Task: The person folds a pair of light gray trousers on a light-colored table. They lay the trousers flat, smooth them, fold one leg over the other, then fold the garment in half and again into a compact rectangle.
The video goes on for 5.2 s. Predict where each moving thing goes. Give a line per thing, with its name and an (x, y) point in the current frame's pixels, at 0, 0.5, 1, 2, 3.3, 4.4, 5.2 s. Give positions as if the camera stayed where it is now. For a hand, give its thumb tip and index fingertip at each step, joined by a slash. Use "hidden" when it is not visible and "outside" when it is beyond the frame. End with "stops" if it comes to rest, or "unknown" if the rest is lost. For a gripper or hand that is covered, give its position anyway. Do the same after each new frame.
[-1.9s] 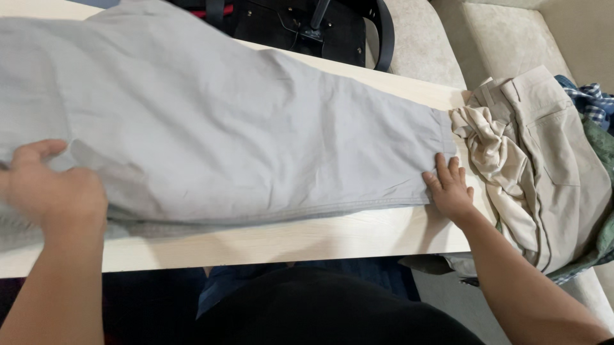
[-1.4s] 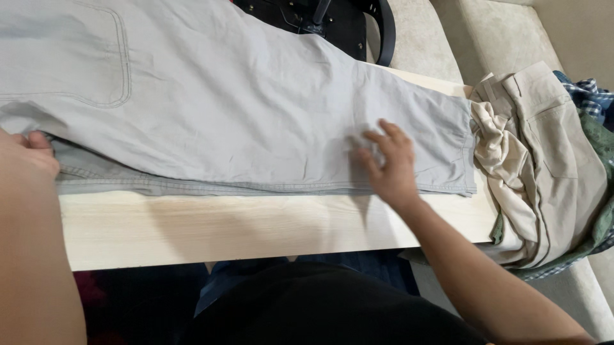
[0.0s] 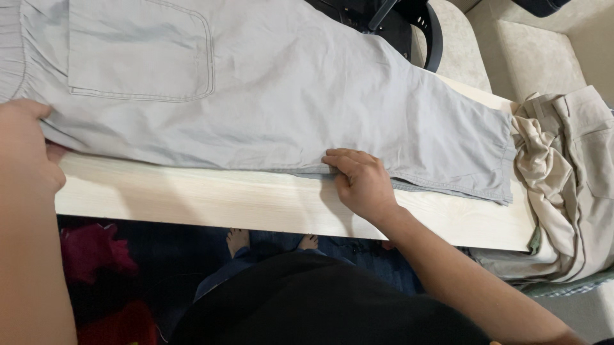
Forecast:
light gray trousers: (278, 91) (283, 80) (273, 82) (301, 93) (294, 88) (305, 83) (305, 83)
left hand: (38, 106)/(44, 112) (38, 78)/(23, 78) (97, 89)/(59, 56) (283, 146)/(273, 113) (373, 178)/(358, 120) (396, 167)/(377, 126) (339, 125)/(306, 92)
right hand: (342, 172)/(326, 160) (330, 172)/(325, 155) (311, 173)/(315, 168) (416, 169)/(427, 147) (486, 139)/(500, 143) (435, 153)/(445, 130) (459, 161)/(469, 141)

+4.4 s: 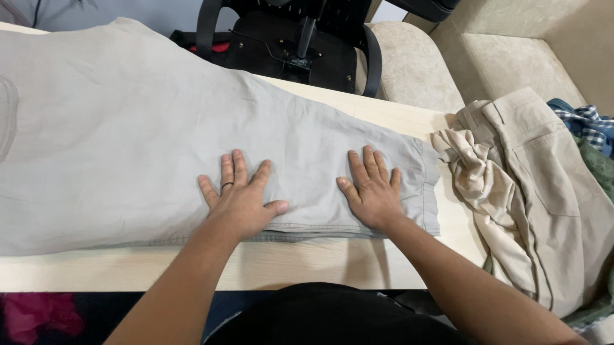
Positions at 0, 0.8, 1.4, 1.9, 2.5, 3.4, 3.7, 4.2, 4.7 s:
left hand: (284, 206)/(265, 164) (215, 173)/(181, 145) (238, 178)/(219, 145) (200, 155)/(183, 117) (194, 179)/(169, 110) (170, 170)/(153, 148) (116, 168)/(88, 150) (96, 182)/(60, 164) (258, 197)/(240, 169)
right hand: (341, 179)/(354, 152) (369, 183)/(383, 159) (284, 195)/(288, 163) (267, 168)/(279, 135) (256, 136)/(275, 111) (291, 176)/(306, 149) (386, 168)/(403, 149) (402, 176)/(418, 158) (295, 211)/(300, 178)

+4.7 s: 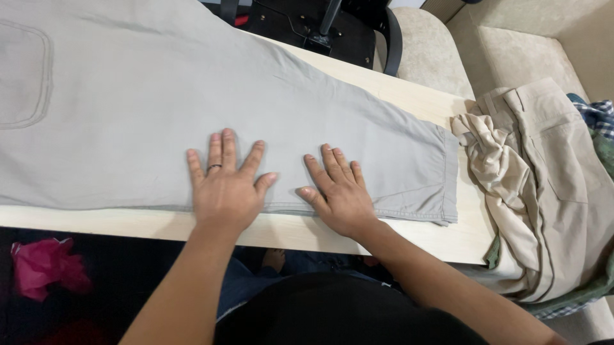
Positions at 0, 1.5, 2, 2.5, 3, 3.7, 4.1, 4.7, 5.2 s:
light gray trousers: (173, 110) (173, 110) (173, 110) (173, 110) (173, 110) (173, 110) (173, 110) (173, 110) (189, 105)
left hand: (275, 172)/(257, 142) (322, 154)/(312, 96) (293, 152)/(276, 115) (187, 138)/(163, 108) (110, 110)/(93, 86) (34, 109)/(14, 82) (44, 192)/(46, 149) (23, 209)/(17, 160) (34, 195)/outside
right hand: (308, 190)/(315, 158) (401, 133)/(415, 114) (317, 163)/(333, 133) (323, 171)/(342, 147) (301, 170)/(322, 145) (327, 172)/(347, 154) (369, 221)/(368, 193) (389, 225)/(380, 198) (417, 226)/(417, 206)

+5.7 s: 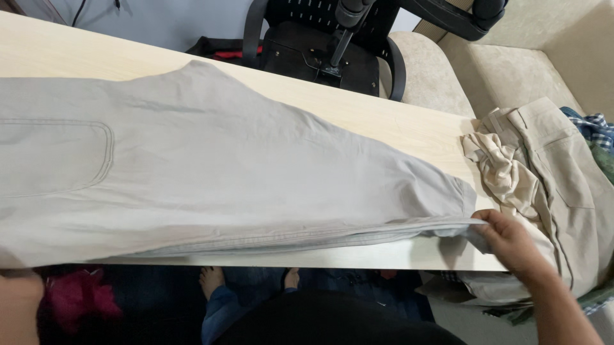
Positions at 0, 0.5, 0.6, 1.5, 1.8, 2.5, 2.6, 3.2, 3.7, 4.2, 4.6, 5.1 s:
light gray trousers: (221, 168) (209, 177) (218, 156) (228, 163) (228, 163) (218, 134) (224, 135) (229, 134) (232, 144) (221, 152) (204, 164) (212, 181)
left hand: (57, 223)/outside (87, 118)/(55, 116) (60, 66)/(30, 66) (215, 186)/(176, 158) (246, 224)/(213, 180) (215, 161)/(205, 162) (219, 154)/(206, 162) (212, 180)/(215, 170) (210, 165)/(210, 175) (183, 150)/(186, 150) (115, 230)/(87, 253) (149, 240)/(96, 212)
right hand: (482, 230)/(476, 228) (532, 169)/(529, 173) (515, 149)/(528, 141) (391, 196)/(405, 178) (353, 222)/(366, 191) (255, 244)/(248, 215) (231, 228)/(233, 193) (264, 184)/(286, 156) (289, 184)/(293, 196) (230, 188)/(217, 192) (205, 224)/(193, 236) (331, 190)/(343, 174)

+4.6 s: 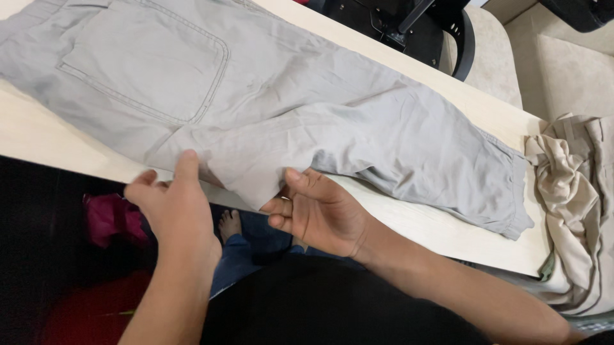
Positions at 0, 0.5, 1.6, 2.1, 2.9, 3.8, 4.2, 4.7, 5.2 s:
light gray trousers: (283, 110) (285, 130) (282, 119) (279, 115) (325, 120) (334, 116) stops
left hand: (189, 154)/(154, 170) (216, 172)/(174, 131) (295, 133)/(281, 103) (331, 112)/(326, 73) (366, 131)/(360, 80) (367, 130)/(361, 75) (367, 129)/(361, 73) (366, 129)/(361, 72) (364, 121)/(349, 80)
right hand: (288, 171)/(272, 180) (394, 170)/(407, 157) (525, 192)/(531, 196) (516, 153)/(525, 154) (520, 145)/(533, 144) (474, 158)/(483, 135) (465, 156)/(488, 126) (459, 153)/(480, 126) (471, 160)/(486, 138)

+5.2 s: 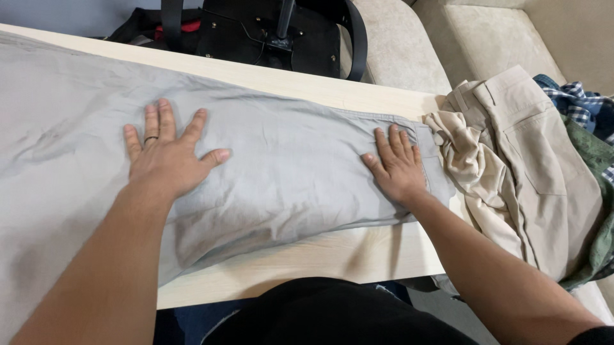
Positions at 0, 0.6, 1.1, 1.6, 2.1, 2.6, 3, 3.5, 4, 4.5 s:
left hand: (225, 153)/(202, 114) (217, 176)/(193, 152) (206, 185)/(173, 155) (156, 183)/(123, 160) (152, 185)/(119, 159) (157, 185)/(118, 157) (149, 164)/(109, 140) (143, 120)/(113, 97) (170, 159)/(149, 130) (158, 178)/(154, 145)
right hand: (364, 155)/(377, 128) (336, 182)/(346, 151) (342, 179)/(366, 145) (375, 170)/(389, 146) (363, 183)/(381, 133) (376, 141)/(397, 126) (364, 151)/(383, 123) (300, 145)/(316, 121) (256, 173)/(280, 139) (263, 179)/(279, 143)

